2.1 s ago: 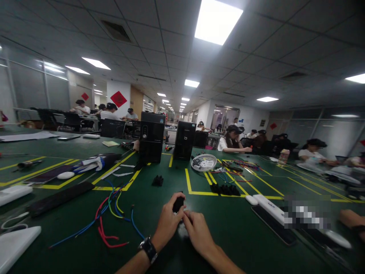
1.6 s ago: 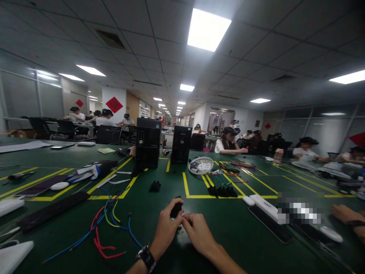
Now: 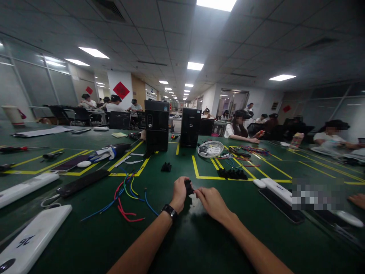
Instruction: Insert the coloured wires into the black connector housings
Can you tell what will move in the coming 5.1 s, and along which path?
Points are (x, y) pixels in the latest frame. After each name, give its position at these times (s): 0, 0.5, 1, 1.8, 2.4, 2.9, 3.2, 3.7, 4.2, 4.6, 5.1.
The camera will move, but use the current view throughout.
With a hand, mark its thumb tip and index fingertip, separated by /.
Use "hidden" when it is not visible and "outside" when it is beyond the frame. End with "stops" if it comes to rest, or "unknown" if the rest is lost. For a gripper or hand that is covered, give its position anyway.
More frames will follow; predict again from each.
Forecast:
black connector housing: (188, 188) (187, 185) (184, 184) (176, 166) stops
bunch of coloured wires: (123, 197) (123, 197) (123, 197) (123, 197) (133, 200) (156, 203) (156, 206) (173, 210) (260, 217) (265, 211) (276, 215)
dark green wire: (195, 191) (193, 190) (201, 187) (185, 182) (176, 178) hidden hidden hidden hidden hidden hidden
left hand: (185, 178)/(188, 178) (183, 176)/(184, 175) (181, 174)/(181, 175) (166, 197)/(172, 185) (134, 186)/(133, 186) (147, 208)/(142, 186) (139, 204)/(134, 187) (113, 192)/(116, 180) (181, 191)/(182, 181) (215, 177)/(216, 169) (224, 178)/(222, 171)
right hand: (195, 192)/(195, 200) (194, 191)/(193, 200) (195, 191)/(195, 188) (176, 171)/(178, 166) (174, 179)/(174, 173) (145, 194)/(150, 187) (142, 197)/(149, 186) (161, 209)/(152, 203) (257, 219)/(241, 215) (250, 209)/(245, 201) (236, 190)/(234, 191)

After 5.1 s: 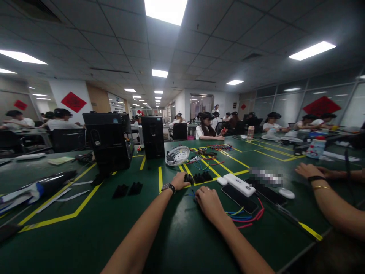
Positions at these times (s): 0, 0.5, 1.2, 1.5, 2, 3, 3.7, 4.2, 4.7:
black connector housing: (188, 180) (157, 195) (111, 208) (115, 209) (114, 207) (117, 207) (106, 218) (109, 220) (110, 216)
bunch of coloured wires: (233, 213) (211, 220) stops
blue wire: (197, 198) (214, 182) (146, 230) (148, 229) (150, 230) (155, 230) (144, 236) (141, 241) (141, 241)
left hand: (189, 186)/(188, 178) (160, 204)/(156, 182) (119, 213)/(113, 191) (121, 215)/(117, 192) (119, 214)/(118, 194) (122, 210)/(120, 195) (100, 203)/(117, 200) (105, 208)/(114, 203) (106, 205)/(113, 198)
right hand: (197, 197)/(197, 198) (212, 150)/(209, 150) (124, 219)/(126, 226) (127, 221)/(125, 229) (128, 220)/(127, 232) (128, 224)/(126, 235) (118, 231)/(115, 245) (113, 234)/(114, 242) (114, 234)/(115, 239)

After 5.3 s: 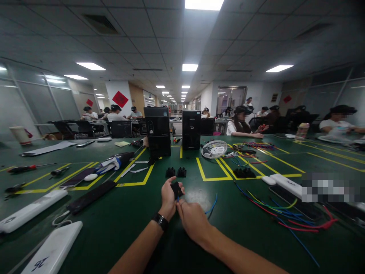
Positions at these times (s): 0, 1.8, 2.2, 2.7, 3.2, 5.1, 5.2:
black connector housing: (182, 173) (182, 173) (182, 173) (169, 173) hidden (163, 174) (163, 174)
black connector housing: (171, 172) (171, 172) (173, 172) (163, 174) hidden (152, 175) (152, 175)
black connector housing: (177, 190) (192, 188) (194, 171) (177, 172) hidden (173, 173) (173, 173)
black connector housing: (239, 173) (239, 173) (239, 173) (239, 173) (239, 173) (237, 174) (231, 177)
blue wire: (202, 215) (208, 190) (209, 176) (198, 176) (181, 175) hidden (112, 209)
left hand: (173, 180)/(174, 176) (182, 179)/(183, 179) (171, 176)/(176, 165) (160, 178)/(166, 171) (163, 174)/(165, 172) (244, 179)/(240, 172) (238, 184)/(233, 171)
right hand: (181, 201)/(181, 204) (190, 194)/(192, 184) (193, 174)/(195, 168) (176, 176)/(177, 167) (166, 162)/(161, 162) (249, 176)/(245, 173) (247, 177)/(242, 175)

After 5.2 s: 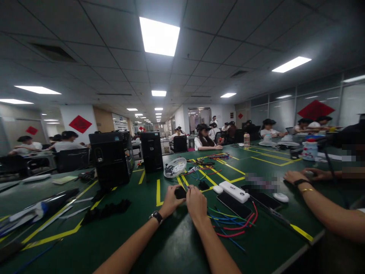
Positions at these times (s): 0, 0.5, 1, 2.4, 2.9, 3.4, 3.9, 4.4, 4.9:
black connector housing: (180, 193) (131, 218) (133, 221) (116, 221) (109, 221) (109, 221) (107, 220) (112, 222) (106, 232)
blue wire: (204, 213) (204, 209) (220, 178) (159, 246) (158, 248) (159, 255) (157, 254) (161, 254) (157, 256)
left hand: (185, 199)/(182, 187) (140, 225)/(135, 208) (133, 216)/(136, 209) (113, 221)/(116, 211) (116, 225)/(114, 211) (114, 226)/(114, 209) (113, 225)/(111, 207) (110, 222)/(113, 205) (105, 217)/(115, 215)
right hand: (190, 190)/(189, 189) (186, 188)/(184, 186) (200, 143)/(201, 142) (125, 231)/(123, 228) (122, 235)/(118, 232) (117, 238)/(112, 244) (118, 237)/(117, 253) (120, 235)/(119, 243) (115, 240)/(112, 258)

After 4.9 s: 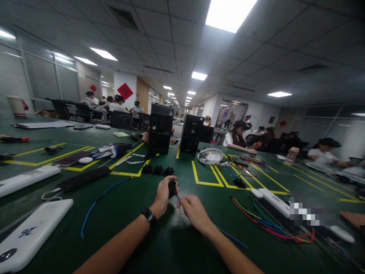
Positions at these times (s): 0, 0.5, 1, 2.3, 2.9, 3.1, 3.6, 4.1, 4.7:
black connector housing: (172, 189) (173, 189) (174, 191) (173, 187) (173, 187) (172, 185) (173, 186) (159, 180) (187, 183)
blue wire: (217, 227) (213, 224) (211, 218) (211, 214) (207, 219) (213, 215) (212, 217) (210, 217) (210, 202)
left hand: (173, 178)/(177, 178) (172, 179)/(175, 176) (174, 179)/(177, 176) (172, 177)/(178, 176) (172, 177)/(177, 176) (172, 176)/(179, 174) (172, 177)/(178, 177) (158, 172)/(162, 169) (176, 178)/(178, 183)
right hand: (180, 197)/(177, 209) (181, 196)/(179, 209) (182, 195)/(180, 207) (182, 193)/(178, 203) (177, 198)/(173, 206) (181, 194)/(177, 203) (182, 194)/(178, 205) (181, 196)/(177, 204) (184, 187)/(186, 180)

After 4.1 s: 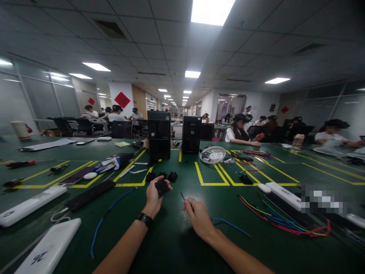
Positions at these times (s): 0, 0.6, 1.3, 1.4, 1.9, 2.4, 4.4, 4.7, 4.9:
black connector housing: (162, 187) (192, 186) (179, 174) stops
black connector housing: (246, 179) (246, 179) (246, 179) (246, 179) (246, 179) (246, 179) (223, 188) (194, 206) (190, 194)
blue wire: (217, 220) (215, 203) (197, 190) (196, 189) (177, 187) (116, 210) hidden (116, 216) (116, 216)
green wire: hidden hidden hidden hidden hidden hidden (269, 193) (264, 175) (221, 173)
left hand: (160, 179)/(164, 176) (179, 183)/(181, 188) (182, 189)/(186, 189) (181, 188)/(186, 188) (213, 225)/(218, 225) (214, 259)/(223, 254) (236, 194)/(223, 184) (198, 199)/(194, 197) (188, 186)/(188, 186)
right hand: (186, 202)/(182, 210) (189, 191)/(191, 183) (178, 178)/(177, 168) (177, 177)/(176, 167) (167, 157)/(165, 161) (127, 184)/(133, 174) (266, 184)/(263, 183) (259, 173)/(256, 169) (217, 175)/(214, 172)

